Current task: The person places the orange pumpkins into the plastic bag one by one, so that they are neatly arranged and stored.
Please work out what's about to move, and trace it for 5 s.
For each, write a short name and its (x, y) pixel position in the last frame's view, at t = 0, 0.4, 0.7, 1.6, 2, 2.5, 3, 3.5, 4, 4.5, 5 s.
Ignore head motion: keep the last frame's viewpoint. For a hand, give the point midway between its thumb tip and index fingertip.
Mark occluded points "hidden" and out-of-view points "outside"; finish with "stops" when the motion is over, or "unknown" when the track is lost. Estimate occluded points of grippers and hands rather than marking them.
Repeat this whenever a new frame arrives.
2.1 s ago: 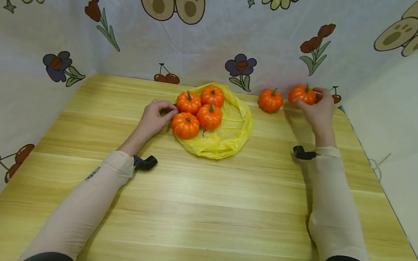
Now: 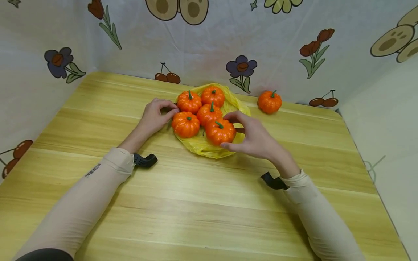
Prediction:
small orange pumpkin: (270, 102) (270, 102) (270, 102) (270, 102) (270, 102) (270, 102) (270, 102) (268, 102) (269, 101) (263, 98) (256, 99)
right hand: (225, 132) (224, 138) (223, 140) (225, 134) (237, 117) (270, 97) (279, 90) (274, 98) (274, 98) (267, 96) (259, 97)

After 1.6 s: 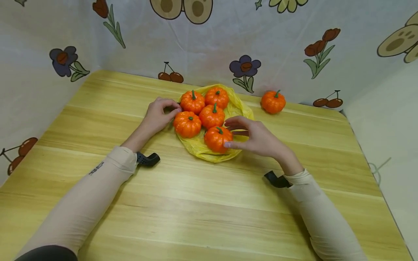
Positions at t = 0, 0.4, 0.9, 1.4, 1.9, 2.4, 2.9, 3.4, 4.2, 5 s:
small orange pumpkin: (273, 102) (273, 102) (273, 102) (273, 102) (272, 102) (273, 101) (267, 98) (259, 98) (243, 109) (237, 116)
right hand: (228, 134) (240, 117) (274, 97) (283, 90) (277, 98) (278, 98) (271, 96) (263, 97) (248, 110) (242, 117)

